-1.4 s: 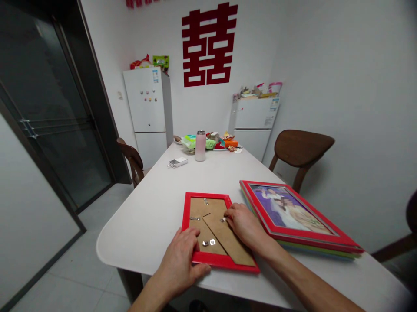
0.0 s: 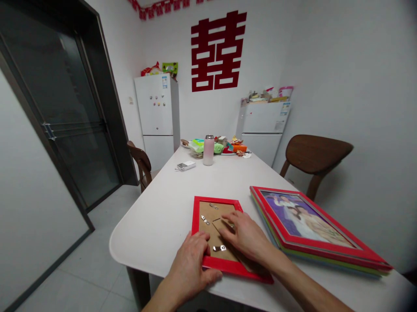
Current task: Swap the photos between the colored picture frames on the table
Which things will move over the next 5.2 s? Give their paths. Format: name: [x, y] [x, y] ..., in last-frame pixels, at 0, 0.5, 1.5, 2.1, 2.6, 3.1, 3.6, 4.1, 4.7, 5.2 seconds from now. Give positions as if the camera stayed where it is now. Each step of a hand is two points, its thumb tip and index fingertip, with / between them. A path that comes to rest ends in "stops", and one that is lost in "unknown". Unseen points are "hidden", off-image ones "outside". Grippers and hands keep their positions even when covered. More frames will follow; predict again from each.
brown frame backing board: [222, 231] [214, 222] [161, 232] stops
wedding photo of couple in red dress and dark suit: hidden hidden [225, 227] [186, 221] [189, 228] [189, 228] [193, 222] [211, 219] [223, 228] [221, 230]
left hand: [222, 277]/[213, 253] [201, 233]/[196, 218] [198, 237]/[194, 215] [177, 222]/[174, 206] [171, 234]/[170, 220] [171, 236]/[170, 221] [196, 254]/[201, 226] [194, 218]/[192, 206] [209, 250]/[206, 227] [209, 255]/[207, 232]
right hand: [221, 227]/[220, 216] [224, 230]/[219, 220] [245, 218]/[246, 203] [245, 221]/[241, 207] [245, 226]/[241, 215] [212, 225]/[211, 212] [203, 213]/[198, 211] [228, 214]/[222, 203] [234, 218]/[227, 208] [231, 217]/[233, 215]

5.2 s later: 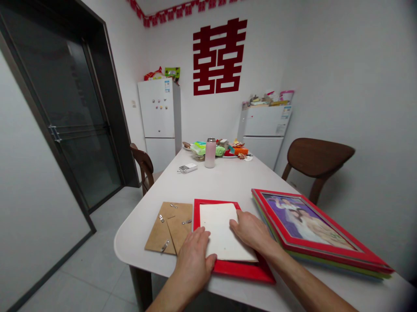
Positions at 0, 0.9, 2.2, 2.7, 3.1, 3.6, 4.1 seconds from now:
red picture frame: [224, 236] [224, 236] [218, 229] stops
brown frame backing board: [171, 226] [172, 219] [218, 227] stops
left hand: [212, 255]/[210, 232] [163, 243]/[161, 222] [210, 269]/[213, 252] stops
right hand: [234, 219]/[235, 217] [182, 247]/[178, 227] [246, 258]/[229, 236] [235, 235]/[229, 227] [231, 219]/[227, 223] [233, 221]/[229, 223] [233, 229]/[226, 228]

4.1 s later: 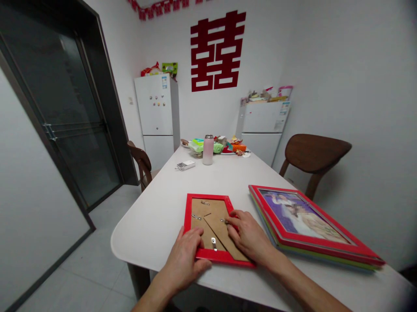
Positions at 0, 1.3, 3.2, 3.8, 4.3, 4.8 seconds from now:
red picture frame: [213, 226] [213, 226] [274, 183] [308, 210] [263, 194] [216, 182]
wedding photo of couple in red dress and dark suit: hidden hidden [274, 180] [308, 207] [263, 193] [216, 180]
stack of colored frames with purple photo on top: [302, 218] [302, 218] [302, 218] [302, 218] [261, 205] [216, 190]
left hand: [208, 264]/[207, 251] [208, 268]/[205, 252] [256, 193]/[240, 176] [293, 229]/[288, 215] [242, 222]/[243, 203] [200, 203]/[201, 191]
right hand: [229, 226]/[223, 225] [201, 216]/[198, 219] unknown

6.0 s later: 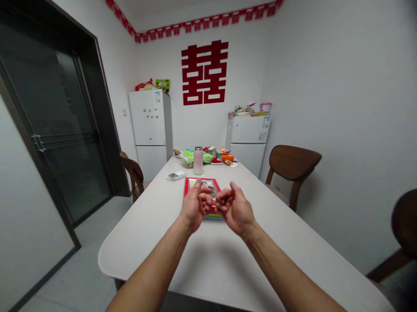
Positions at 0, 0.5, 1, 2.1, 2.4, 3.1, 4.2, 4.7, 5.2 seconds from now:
red picture frame: [203, 191] [206, 192] [218, 203] [223, 256] [222, 259] stops
wedding photo of couple in red dress and dark suit: [203, 189] [206, 190] [220, 202] hidden hidden hidden hidden hidden hidden
left hand: [202, 178]/[212, 190] [196, 199]/[205, 215] [206, 211]/[207, 208] [237, 308]/[242, 288] [239, 310]/[242, 289] outside/[213, 285] outside/[213, 293] outside/[213, 295] outside/[213, 293]
right hand: [229, 182]/[222, 195] [205, 204]/[205, 200] [206, 221]/[205, 211] [244, 251]/[236, 235] [246, 253]/[238, 238] [238, 251]/[230, 243] [203, 240]/[204, 244] [214, 228]/[212, 227] [227, 270]/[221, 250]

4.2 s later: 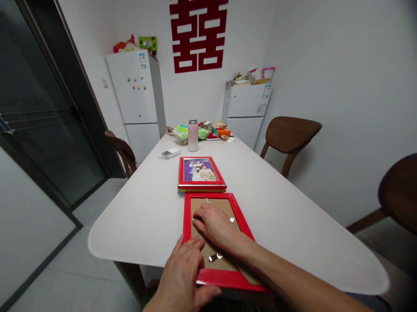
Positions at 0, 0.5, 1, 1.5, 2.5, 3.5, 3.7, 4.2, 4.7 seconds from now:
red picture frame: [216, 234] [216, 234] [216, 234] [216, 234] [231, 239] [230, 237] [230, 237] [227, 239] [227, 239]
brown frame backing board: [215, 232] [215, 232] [216, 231] [196, 228] [155, 230] stops
wedding photo of couple in red dress and dark suit: hidden hidden hidden [228, 210] [231, 236] [191, 232] [195, 234] [196, 233] [204, 203]
left hand: [218, 293]/[208, 267] [221, 294]/[208, 268] [220, 292]/[209, 267] [185, 228]/[177, 213] [177, 230]/[173, 209] [172, 248]/[171, 229] [171, 250]/[171, 231] [195, 265]/[197, 234] [196, 226]/[193, 203]
right hand: [197, 216]/[198, 220] [209, 204]/[207, 203] [222, 245]/[217, 225] [212, 239]/[204, 220] [253, 216]/[247, 198] [252, 216]/[248, 204] [251, 217]/[248, 206] [218, 223]/[214, 208] [218, 208]/[213, 201]

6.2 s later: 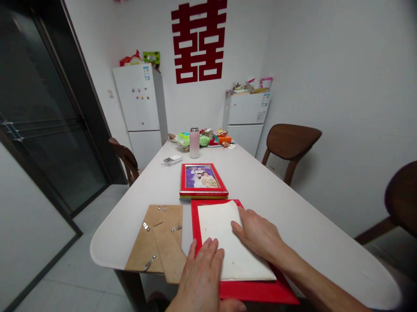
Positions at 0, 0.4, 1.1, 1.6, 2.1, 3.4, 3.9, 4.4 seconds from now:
red picture frame: [229, 245] [229, 245] [229, 245] [229, 245] [227, 242] [238, 238] [236, 237] [234, 236]
brown frame backing board: [158, 237] [158, 237] [176, 235] [225, 239] [226, 240] [231, 236] [229, 234] [227, 233]
left hand: outside/[226, 253] outside/[211, 249] [170, 272]/[168, 241] [226, 284]/[221, 250] [234, 291]/[224, 249] [227, 287]/[224, 253] unknown
right hand: [236, 220]/[237, 214] [231, 221]/[232, 208] [197, 272]/[183, 239] [259, 278]/[242, 249] [259, 275]/[243, 249] [243, 281]/[238, 273] [235, 266]/[239, 268] [244, 270]/[235, 259]

